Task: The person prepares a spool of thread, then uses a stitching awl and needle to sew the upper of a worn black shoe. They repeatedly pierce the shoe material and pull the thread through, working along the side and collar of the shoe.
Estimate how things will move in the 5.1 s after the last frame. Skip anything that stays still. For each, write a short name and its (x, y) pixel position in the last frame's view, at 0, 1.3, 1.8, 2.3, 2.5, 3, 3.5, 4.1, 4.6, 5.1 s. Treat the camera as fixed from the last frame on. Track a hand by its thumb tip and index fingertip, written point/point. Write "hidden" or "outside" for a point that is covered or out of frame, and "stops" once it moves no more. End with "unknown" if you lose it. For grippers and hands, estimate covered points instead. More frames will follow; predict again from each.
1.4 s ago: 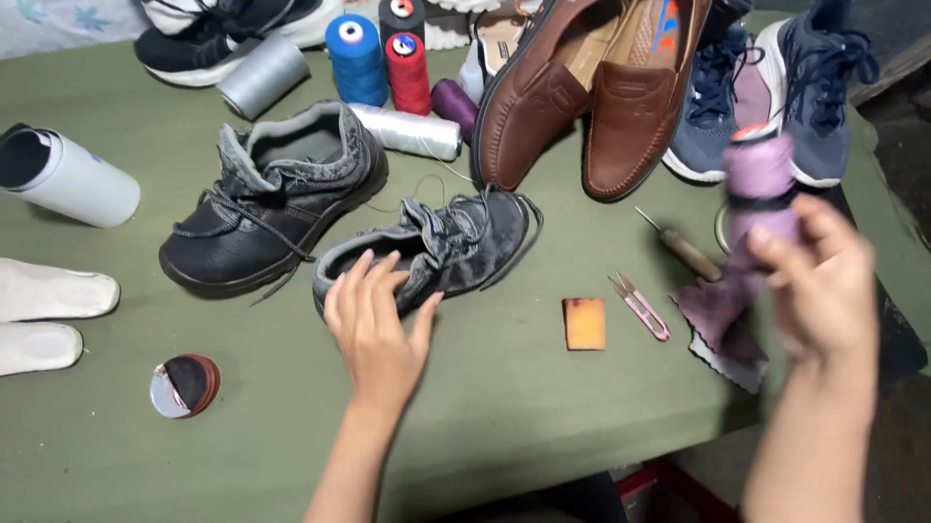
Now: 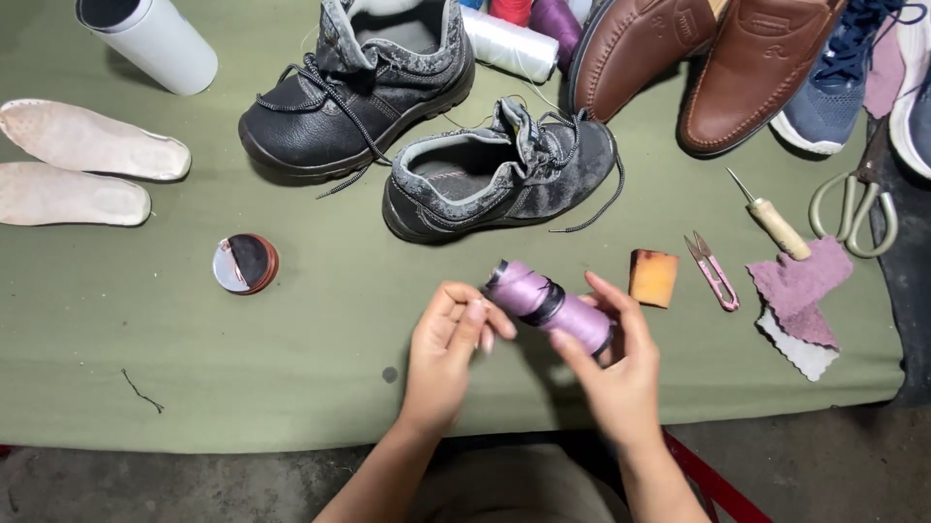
lilac thread spool with black band: (548, 308) (716, 183) (716, 183) (716, 183) (716, 183) (716, 183) (723, 202) (723, 215) (736, 215) (736, 215)
pink thread snips: (713, 272) (705, 258) (672, 275) (715, 292) (680, 287) (751, 220) (781, 226) (743, 267) (690, 238) (705, 232)
orange wax block: (653, 278) (653, 278) (649, 269) (689, 286) (669, 267) stops
length of black thread: hidden (538, 256) (529, 242) (529, 242) (515, 254) (507, 263) (583, 178) (670, 128) (696, 118) (694, 121)
left hand: (480, 305)/(482, 312) (399, 289)/(405, 292) (397, 275)/(397, 276) (572, 265)/(564, 263) (576, 236)/(572, 245) (542, 255)/(561, 245) (559, 183)/(563, 191) (645, 134)/(642, 131) (668, 117)/(664, 121) (668, 119)/(663, 122)
right hand: (556, 335)/(590, 279) (705, 264)/(708, 257) (620, 281)/(656, 257) (696, 295)/(711, 277) (652, 296)/(677, 266) (722, 219)/(744, 202) (736, 220)/(765, 236) (726, 238)/(728, 253) (676, 231)/(700, 246) (693, 222)/(711, 237)

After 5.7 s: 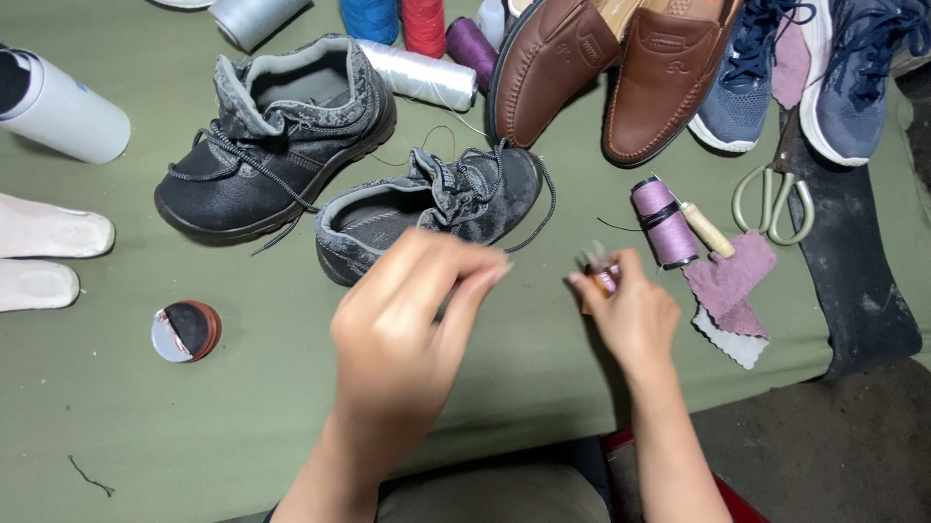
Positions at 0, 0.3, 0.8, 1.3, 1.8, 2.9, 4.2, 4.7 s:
pink thread snips: (602, 273) (638, 269) (563, 283) (566, 298) (566, 298) (566, 298) (566, 298) (555, 288)
orange wax block: (591, 293) (591, 293) (611, 274) (607, 286) (607, 286) (607, 286) (646, 233) (657, 236)
wooden-handled stitching awl: (704, 228) (704, 228) (704, 228) (704, 228) (704, 228) (733, 220) (691, 237) (576, 294)
length of black thread: (509, 259) (426, 386) (451, 435) (462, 437) (447, 346) stops
left hand: (489, 259)/(494, 274) (425, 385)/(423, 391) (457, 422)/(457, 439) (461, 405)/(461, 406) (375, 359)/(369, 344) (515, 364)/(516, 352) unknown
right hand: (572, 278)/(611, 268) (617, 277)/(648, 265) (549, 298)/(562, 270) (483, 436)/(460, 428) (621, 320)/(630, 295) (741, 229)/(745, 226) (664, 233)/(699, 226) (556, 309)/(581, 295)

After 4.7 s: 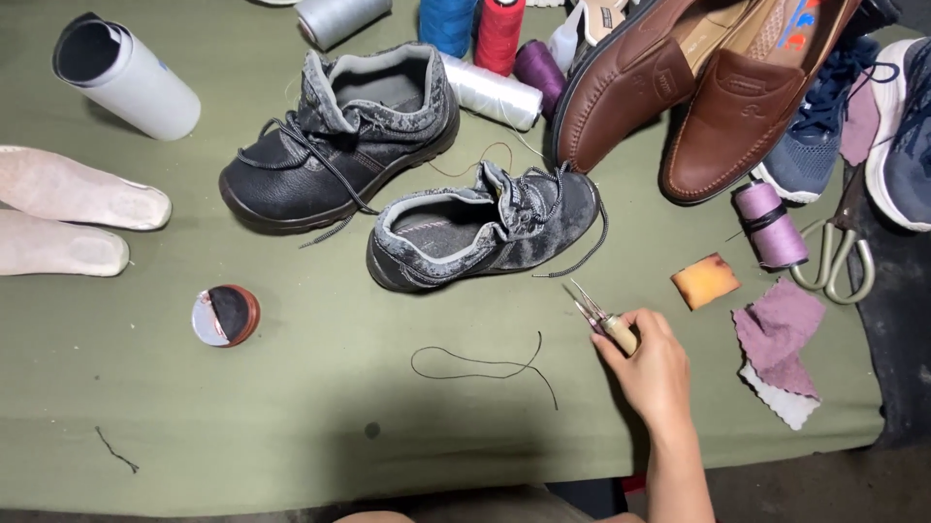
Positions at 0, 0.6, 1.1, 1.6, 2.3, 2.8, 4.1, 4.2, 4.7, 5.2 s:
pink thread snips: (595, 323) (657, 293) (661, 300) stops
wooden-handled stitching awl: (617, 331) (686, 322) (596, 350) (602, 367) (561, 343) (559, 350) (539, 323) (539, 323) (531, 317) (504, 298)
right hand: (593, 344)/(620, 333) (662, 314)/(683, 318) (585, 349)/(589, 324) (589, 367)/(596, 334) (553, 341)/(552, 315) (549, 343)/(547, 322) (533, 324)/(530, 297) (532, 325)/(529, 296) (532, 321)/(532, 289) (512, 313)/(504, 295)

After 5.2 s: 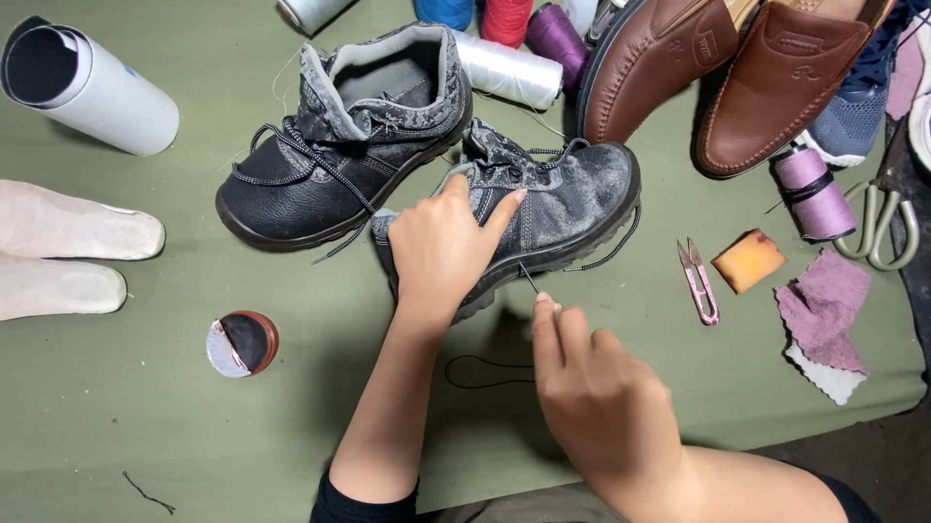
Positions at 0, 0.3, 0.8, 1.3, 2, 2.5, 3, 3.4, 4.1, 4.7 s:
wooden-handled stitching awl: (548, 309) (537, 315) (555, 282) (544, 284) (563, 335) (567, 296) (553, 288) (551, 303) (578, 315) (562, 330)
worn black shoe with dusty grey toe: (506, 215) (506, 215) (506, 210) (506, 218) (519, 233) (517, 227) (515, 227) (514, 224) (523, 229) (526, 228)
left hand: (518, 194)/(458, 217) (517, 195)/(457, 218) (517, 192)/(457, 219) (515, 199)/(455, 221) (534, 236)/(475, 233) (519, 223)/(473, 194) (519, 215)/(470, 225) (520, 217)/(475, 219) (530, 238)/(486, 207) (540, 248)/(491, 219)
right hand: (560, 327)/(548, 306) (527, 305)/(548, 316) (562, 288)/(575, 300) (594, 301)/(573, 335) (578, 340)/(565, 327) (579, 313)/(580, 309) (562, 293)/(581, 301) (577, 325)/(571, 320) (575, 323)/(577, 312) (565, 335)/(565, 328)

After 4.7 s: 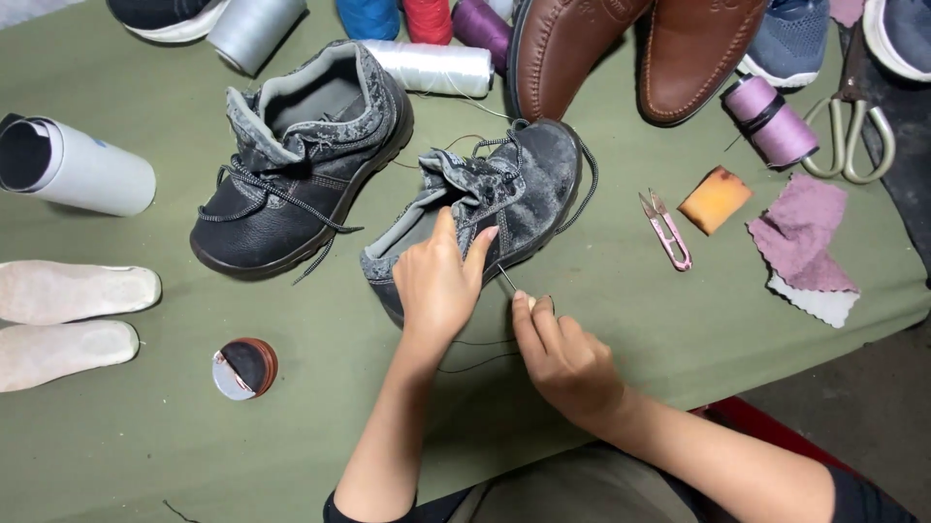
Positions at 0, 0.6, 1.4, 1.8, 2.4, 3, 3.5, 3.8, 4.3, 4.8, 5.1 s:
wooden-handled stitching awl: (529, 305) (552, 321) (550, 317) (563, 304) (519, 318) (555, 350) (570, 377) (543, 397) stops
worn black shoe with dusty grey toe: (474, 215) (475, 221) (474, 223) (473, 219) (484, 222) (495, 228) (491, 235) stops
length of black thread: (483, 354) (483, 354) (483, 354) (483, 354) (483, 354) (483, 354) (483, 354) (483, 354) (500, 374) (486, 404) (491, 372)
left hand: (489, 231)/(442, 213) (487, 282)/(448, 255) (481, 270)/(461, 259) (481, 267)/(459, 250) (480, 271)/(445, 262) (498, 297)/(468, 296) (472, 339)/(466, 313) (450, 369)/(437, 367) (469, 387)/(459, 389) (475, 399)/(468, 391) (458, 377)/(505, 354)
right hand: (528, 309)/(526, 303) (545, 321)/(541, 296) (552, 319)/(526, 296) (539, 307)/(527, 296) (527, 309)/(523, 299) (541, 333)/(533, 301) (553, 362)/(546, 343) (505, 358)/(489, 341) (593, 345)/(578, 323) (486, 423)/(480, 426) (496, 374)/(486, 375)

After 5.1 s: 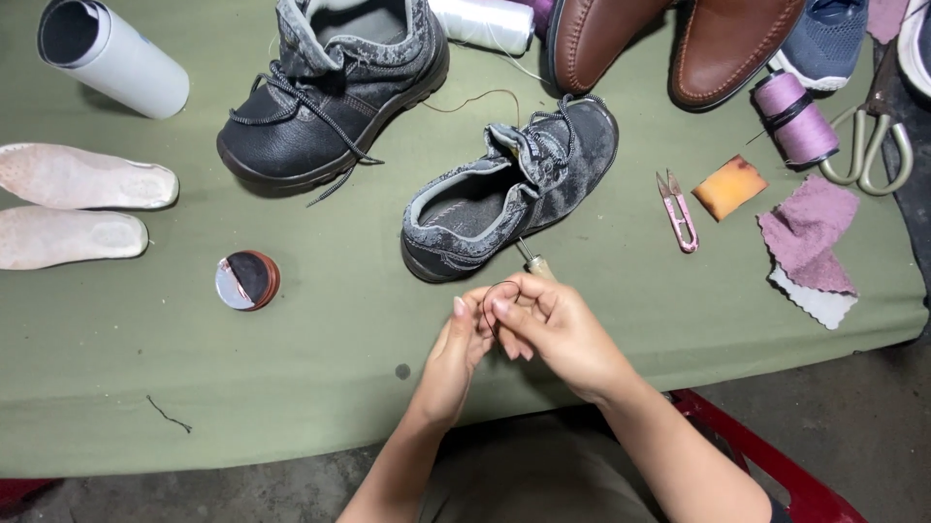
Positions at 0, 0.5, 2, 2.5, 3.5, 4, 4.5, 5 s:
length of black thread: (493, 302) (486, 245) (507, 263) (507, 232) (457, 264) (447, 261) (462, 227) hidden
left hand: (461, 299)/(508, 291) (502, 278)/(526, 277) (494, 309)/(535, 314) (500, 307)/(537, 317) (440, 356)/(419, 282) (439, 276)/(457, 276) (449, 240)/(458, 249) (458, 214)/(467, 235)
right hand: (497, 305)/(487, 307) (495, 215)/(490, 233) (513, 226)/(516, 238) (507, 137)/(490, 138) (475, 252)/(483, 252) (446, 249)/(457, 253) (485, 193)/(487, 181) (518, 255)/(509, 212)

